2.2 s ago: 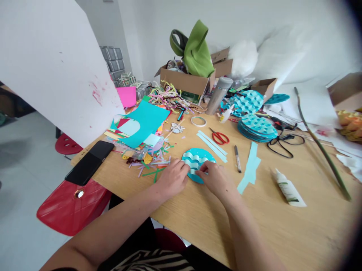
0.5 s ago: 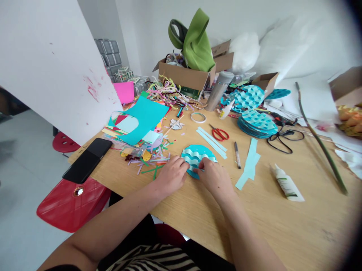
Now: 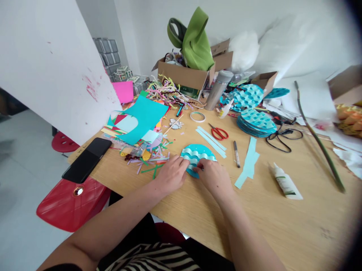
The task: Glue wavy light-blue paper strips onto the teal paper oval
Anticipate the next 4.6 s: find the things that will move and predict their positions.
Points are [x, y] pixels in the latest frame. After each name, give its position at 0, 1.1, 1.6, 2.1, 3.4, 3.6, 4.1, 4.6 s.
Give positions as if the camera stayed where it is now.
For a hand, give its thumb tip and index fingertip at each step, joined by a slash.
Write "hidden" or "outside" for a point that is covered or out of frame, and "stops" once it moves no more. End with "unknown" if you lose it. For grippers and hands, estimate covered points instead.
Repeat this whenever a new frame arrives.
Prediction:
light-blue paper strip: [193, 168] [196, 169] [198, 170] [199, 170] [196, 170] [196, 170] [200, 171] [203, 171]
left hand: [183, 169]/[189, 168] [187, 174]/[194, 169] [188, 177]/[196, 170] [189, 177]/[195, 169] [184, 173]/[189, 173] [184, 173]/[188, 173] [184, 174]/[191, 168] [189, 177]/[202, 167]
right hand: [196, 168]/[198, 170] [204, 166]/[201, 163] [205, 161]/[204, 162] [205, 161]/[204, 162] [204, 171]/[195, 174] [206, 171]/[194, 170] [210, 173]/[206, 166] [211, 171]/[205, 166]

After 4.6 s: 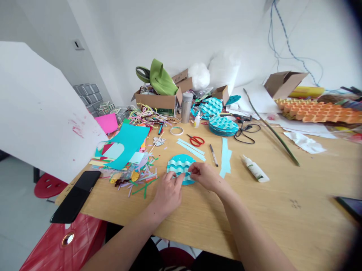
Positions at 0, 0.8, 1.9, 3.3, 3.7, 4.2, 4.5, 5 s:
left hand: [176, 187]/[185, 174] [178, 188]/[187, 180] [182, 189]/[189, 179] stops
right hand: [194, 176]/[189, 173] [194, 176]/[189, 172] [192, 176]/[190, 172] [194, 173]/[190, 172] [194, 172]/[191, 171] [195, 171]/[193, 170] [195, 171]/[196, 171] [204, 177]/[199, 175]

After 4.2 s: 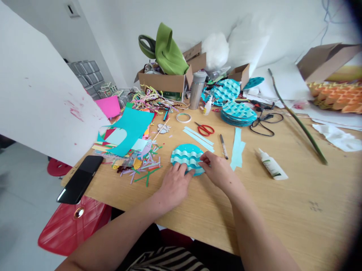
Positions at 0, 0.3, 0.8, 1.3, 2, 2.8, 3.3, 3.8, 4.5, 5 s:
left hand: [187, 180]/[195, 172] [188, 179]/[194, 172] [187, 180]/[194, 171] [188, 178]/[194, 167] [198, 173]/[196, 174] [198, 172]/[196, 176] [197, 173]/[194, 178] [177, 152]/[180, 161] [180, 154]/[183, 163] [174, 150]/[180, 160]
right hand: [201, 163]/[200, 161] [202, 162]/[203, 163] [211, 170]/[206, 167] [209, 168]/[203, 165] [209, 170]/[203, 165] [209, 170]/[205, 168] [207, 170]/[205, 168] stops

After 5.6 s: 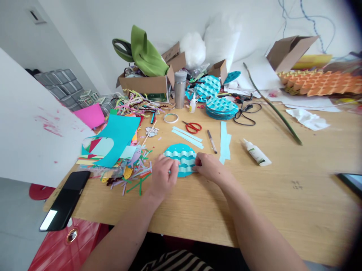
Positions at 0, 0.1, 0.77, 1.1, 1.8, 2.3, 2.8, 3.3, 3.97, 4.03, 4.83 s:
left hand: [177, 163]/[182, 167] [187, 173]/[192, 169] [184, 177]/[192, 169] [186, 179]/[195, 169] [188, 179]/[194, 171] [187, 179]/[194, 171] [189, 179]/[195, 170] [190, 178]/[194, 170] [191, 182]/[198, 169] [192, 183]/[198, 169] [157, 175]/[159, 171]
right hand: [196, 168]/[196, 166] [197, 168]/[196, 166] [197, 168]/[197, 166] [198, 167]/[197, 166] [200, 165]/[198, 165] [200, 165]/[198, 166] [199, 163]/[199, 165] [205, 154]/[205, 159] [206, 151]/[205, 156] [206, 150]/[205, 155] [177, 132]/[178, 139]

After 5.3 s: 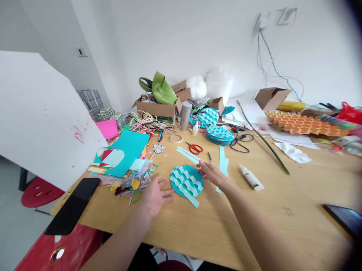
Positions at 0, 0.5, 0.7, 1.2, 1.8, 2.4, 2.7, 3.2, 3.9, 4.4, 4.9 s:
light-blue paper strip: [186, 194] [170, 178] [176, 170] stops
light-blue paper strip: [189, 154] [189, 154] [189, 154] [194, 149] [192, 146] [174, 169] [176, 171] [177, 180] [175, 180] stops
left hand: [160, 174]/[163, 173] [175, 149]/[174, 154] [185, 147]/[183, 151] [164, 147]/[165, 147] [164, 157]/[163, 154] [172, 164]/[170, 163] [178, 170]/[175, 170] [172, 182]/[170, 181] [170, 183]/[168, 182] [157, 191]/[162, 174] [158, 193]/[169, 179]
right hand: [199, 160]/[195, 167] [209, 195]/[195, 198] [197, 200]/[184, 200] [197, 154]/[196, 157] [197, 149]/[197, 151] [185, 178]/[190, 179] [185, 177]/[190, 180] [186, 186]/[190, 190] [183, 186]/[185, 193] stops

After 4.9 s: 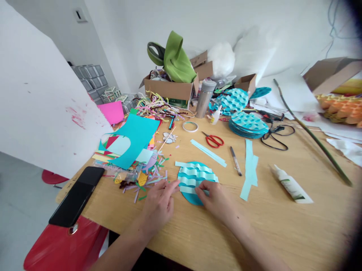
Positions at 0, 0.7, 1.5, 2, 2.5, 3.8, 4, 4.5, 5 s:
left hand: [167, 194]/[182, 180] [170, 195]/[184, 179] [171, 197]/[185, 184] [172, 198]/[185, 186] [173, 197]/[181, 197] [184, 194]/[189, 190] [186, 194]/[188, 189] [182, 192]/[187, 192] [180, 194]/[188, 191]

